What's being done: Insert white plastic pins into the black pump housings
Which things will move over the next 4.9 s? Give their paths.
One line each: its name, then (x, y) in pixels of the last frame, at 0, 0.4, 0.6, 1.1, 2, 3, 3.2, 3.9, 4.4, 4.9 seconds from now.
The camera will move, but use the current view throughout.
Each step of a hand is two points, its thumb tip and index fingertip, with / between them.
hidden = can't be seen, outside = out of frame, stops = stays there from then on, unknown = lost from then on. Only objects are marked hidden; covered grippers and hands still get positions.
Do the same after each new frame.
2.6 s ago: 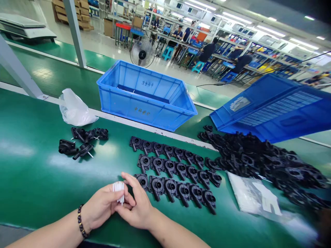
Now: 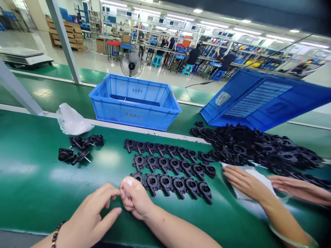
bunch of white plastic pins: (128, 183) (118, 204) (116, 211) (118, 198) (121, 193) (126, 185) (126, 185) (128, 185) (127, 186) (127, 188)
black pump housing: (129, 145) (129, 145) (129, 145) (121, 154) (73, 197) (111, 185) (111, 188) (110, 182) (112, 184) (113, 187)
left hand: (117, 210)/(122, 200) (110, 174)/(115, 165) (121, 151)/(126, 145) (120, 150)/(121, 151) (70, 201)/(70, 202) (110, 175)/(110, 181) (110, 177)/(111, 181) (107, 174)/(108, 178) (110, 177)/(110, 180) (111, 180)/(111, 182)
right hand: (125, 180)/(123, 186) (113, 219)/(109, 215) (113, 225)/(108, 224) (112, 209)/(112, 205) (113, 196)/(115, 199) (117, 187)/(117, 193) (117, 186)/(118, 192) (118, 186)/(117, 192) (117, 188)/(119, 193) (119, 190)/(121, 194)

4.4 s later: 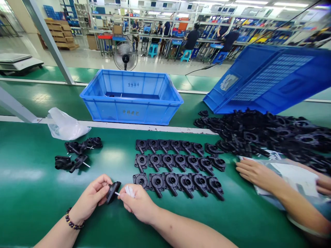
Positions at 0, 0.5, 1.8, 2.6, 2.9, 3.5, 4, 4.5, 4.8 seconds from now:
bunch of white plastic pins: (129, 192) (130, 193) (127, 197) (122, 218) (124, 213) (130, 190) stops
black pump housing: (113, 192) (115, 194) (104, 173) (107, 143) stops
black pump housing: (141, 181) (141, 181) (141, 181) (143, 183) (130, 181) (113, 187) (114, 188) (110, 188) (104, 178)
left hand: (109, 184)/(111, 187) (112, 187)/(112, 188) (100, 179)/(99, 179) (141, 185)/(145, 182) (128, 182)/(130, 179) (109, 182)/(111, 185) (112, 184)/(111, 187) (103, 186)/(103, 187) (96, 179)/(94, 181)
right hand: (119, 195)/(121, 200) (121, 197)/(124, 200) (119, 200)/(118, 203) (116, 237)/(111, 229) (116, 229)/(117, 224) (120, 192)/(123, 196) (122, 193)/(126, 197) (123, 187)/(121, 195) (121, 190)/(119, 195)

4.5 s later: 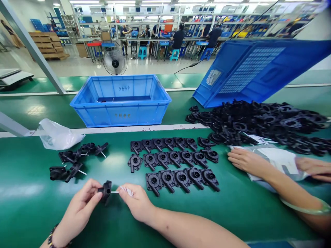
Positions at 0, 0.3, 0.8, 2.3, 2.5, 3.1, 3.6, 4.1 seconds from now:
black pump housing: (106, 193) (100, 184) (102, 179) hidden (86, 175) stops
black pump housing: (134, 162) (134, 162) (134, 162) hidden (110, 183) (111, 188) (112, 191) (115, 196)
left hand: (99, 192)/(99, 193) (92, 186)/(90, 188) (95, 179)/(94, 182) unknown
right hand: (119, 191)/(118, 199) (117, 194)/(116, 200) (114, 199)/(114, 205) unknown

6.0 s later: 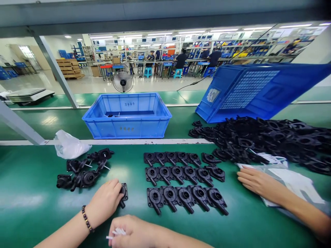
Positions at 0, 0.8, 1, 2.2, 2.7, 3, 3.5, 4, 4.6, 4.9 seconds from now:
bunch of white plastic pins: (118, 233) (131, 200) (131, 200) (129, 202) (128, 208) (127, 207) (120, 246) (121, 228) (132, 199) (132, 200)
black pump housing: (123, 192) (114, 195) (115, 195) (117, 197) (109, 182) (111, 180) (110, 171) stops
black pump housing: (155, 197) (155, 197) (155, 197) (155, 197) (155, 197) (155, 197) (155, 197) (134, 189) (113, 190) (115, 195)
left hand: (121, 191)/(120, 193) (113, 186)/(113, 192) (113, 187)/(113, 193) (112, 193)/(111, 195) (110, 181)/(110, 182) (110, 178)/(110, 178) (139, 188)/(150, 185) (131, 189)/(133, 188) (110, 184)/(110, 190) (112, 188)/(113, 193)
right hand: (112, 243)/(108, 244) (122, 197)/(120, 206) (121, 198)/(120, 205) (122, 199)/(118, 204) (120, 207)/(114, 208) (118, 207)/(117, 210) outside (115, 240)/(106, 244) (121, 201)/(118, 201) (122, 197)/(119, 202)

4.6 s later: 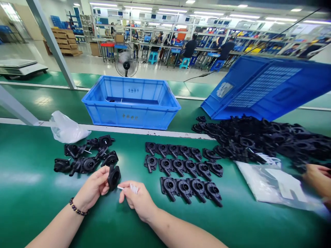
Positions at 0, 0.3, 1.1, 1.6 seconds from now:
black pump housing: (114, 178) (115, 183) (118, 186) (113, 178)
left hand: (111, 172)/(110, 177) (113, 176)/(113, 181) (117, 180)/(116, 183) (110, 181)/(111, 182)

